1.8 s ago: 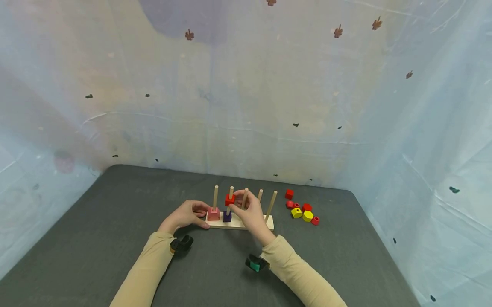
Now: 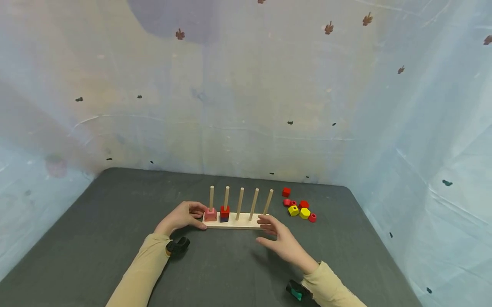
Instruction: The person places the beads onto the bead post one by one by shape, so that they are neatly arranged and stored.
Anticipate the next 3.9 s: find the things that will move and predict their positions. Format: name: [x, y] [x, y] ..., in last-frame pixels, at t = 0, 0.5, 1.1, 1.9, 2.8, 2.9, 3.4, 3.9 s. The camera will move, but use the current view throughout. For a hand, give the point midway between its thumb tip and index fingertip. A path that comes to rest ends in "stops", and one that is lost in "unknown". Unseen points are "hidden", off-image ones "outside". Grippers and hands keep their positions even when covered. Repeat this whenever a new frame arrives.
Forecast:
red cube bead: [286, 192] [286, 192] [286, 192] [286, 192] [285, 195] [285, 196] [286, 194] [285, 177]
right hand: [255, 228] [278, 214] [286, 190] [283, 189] [282, 195] [282, 195] [284, 192] [283, 175]

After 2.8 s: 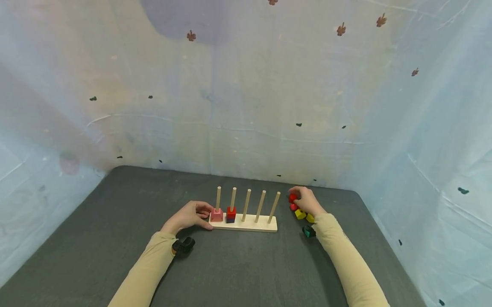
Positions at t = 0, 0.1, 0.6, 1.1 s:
red cube bead: [293, 197] [293, 198] [294, 196] [293, 178]
right hand: [289, 197] [289, 198] [291, 194] [291, 177]

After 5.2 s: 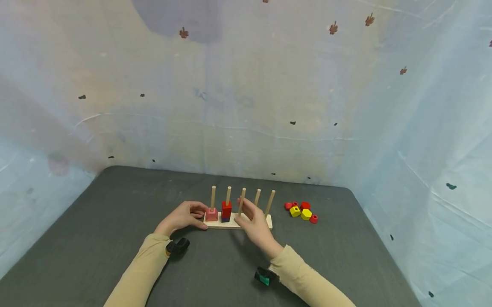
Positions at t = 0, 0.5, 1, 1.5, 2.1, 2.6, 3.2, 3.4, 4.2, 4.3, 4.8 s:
yellow hexagonal bead: [294, 211] [294, 211] [294, 211] [294, 211] [294, 211] [295, 214] [296, 214] [297, 206] [276, 175] [270, 175] [249, 184]
right hand: [234, 208] [253, 219] [285, 203] [294, 198] [293, 208] [293, 212] [293, 212] [295, 206] [273, 174] [267, 175] [246, 184]

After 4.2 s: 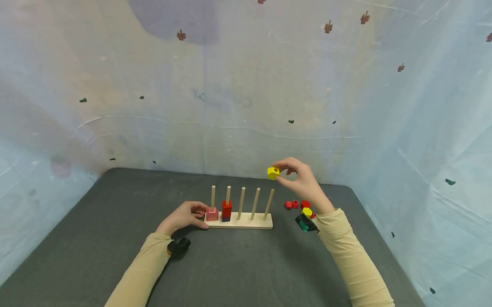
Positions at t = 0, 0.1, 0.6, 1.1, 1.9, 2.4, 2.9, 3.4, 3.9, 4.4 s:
yellow hexagonal bead: [274, 173] [267, 174] [247, 183] [243, 186] [243, 186] [243, 192] [241, 206] [239, 213] stops
right hand: [271, 173] [265, 174] [245, 183] [241, 186] [241, 185] [241, 191] [240, 204] [239, 211] [240, 213] [249, 216]

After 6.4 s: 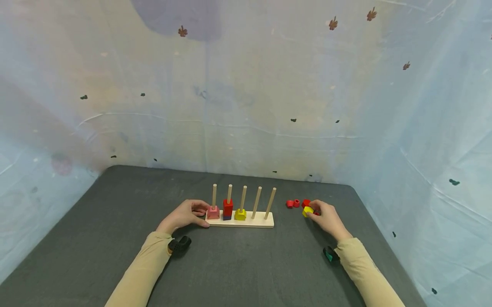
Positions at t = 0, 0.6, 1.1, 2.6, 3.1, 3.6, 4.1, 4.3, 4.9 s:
yellow hexagonal bead: [307, 211] [306, 211] [304, 215] [286, 179] [262, 177] [247, 183] [244, 186] [245, 187] [243, 196]
right hand: [306, 210] [303, 213] [301, 216] [282, 180] [258, 177] [244, 183] [241, 185] [241, 186] [242, 195]

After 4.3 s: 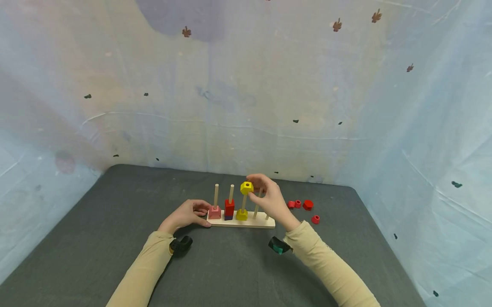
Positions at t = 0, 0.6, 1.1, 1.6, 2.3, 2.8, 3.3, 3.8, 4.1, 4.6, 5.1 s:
yellow hexagonal bead: [247, 188] [245, 197] [243, 208] stops
right hand: [243, 187] [244, 196] [243, 206] [250, 210] [277, 213] [299, 194] [307, 199] [308, 201] [307, 204] stops

